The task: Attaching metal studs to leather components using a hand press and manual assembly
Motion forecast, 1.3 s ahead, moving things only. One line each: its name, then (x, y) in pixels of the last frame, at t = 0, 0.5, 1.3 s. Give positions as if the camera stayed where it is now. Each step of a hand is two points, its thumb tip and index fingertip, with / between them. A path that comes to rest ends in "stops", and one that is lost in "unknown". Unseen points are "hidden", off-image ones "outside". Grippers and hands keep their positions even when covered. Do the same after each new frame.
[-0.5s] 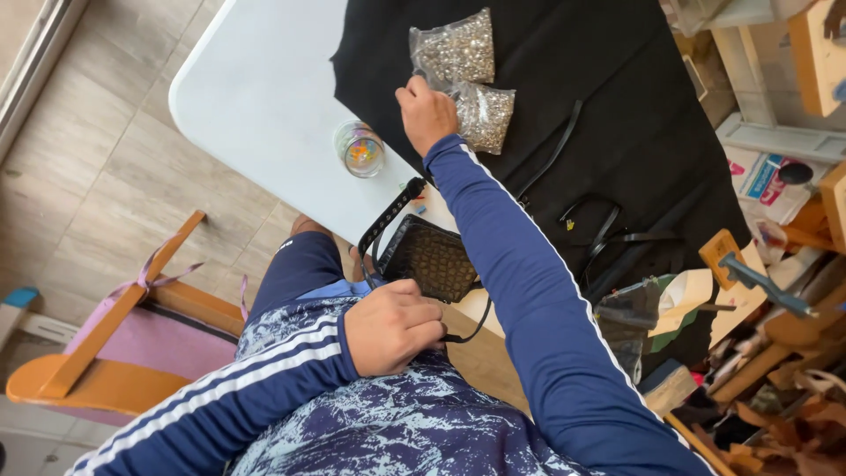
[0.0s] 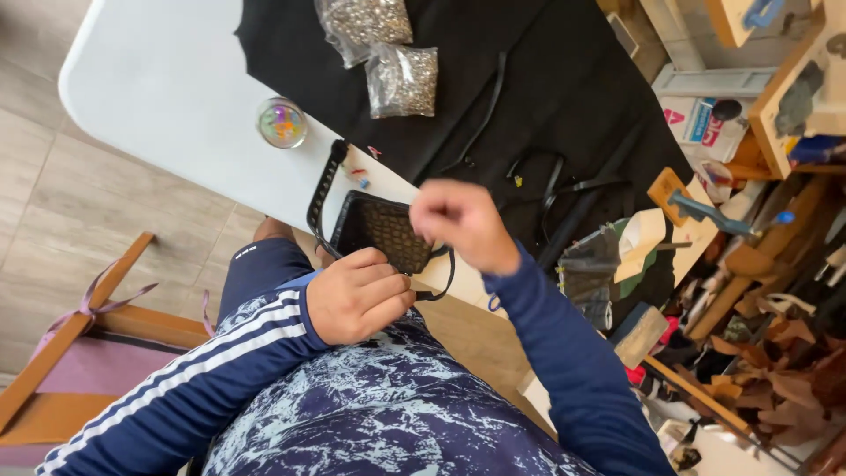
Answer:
black studded leather strap: (316, 227) (405, 273) (414, 296)
left hand: (416, 303)/(412, 298) (505, 365)/(483, 356) (511, 390)/(492, 382)
right hand: (407, 224)/(415, 231) (480, 337)/(479, 332) (488, 358)/(488, 358)

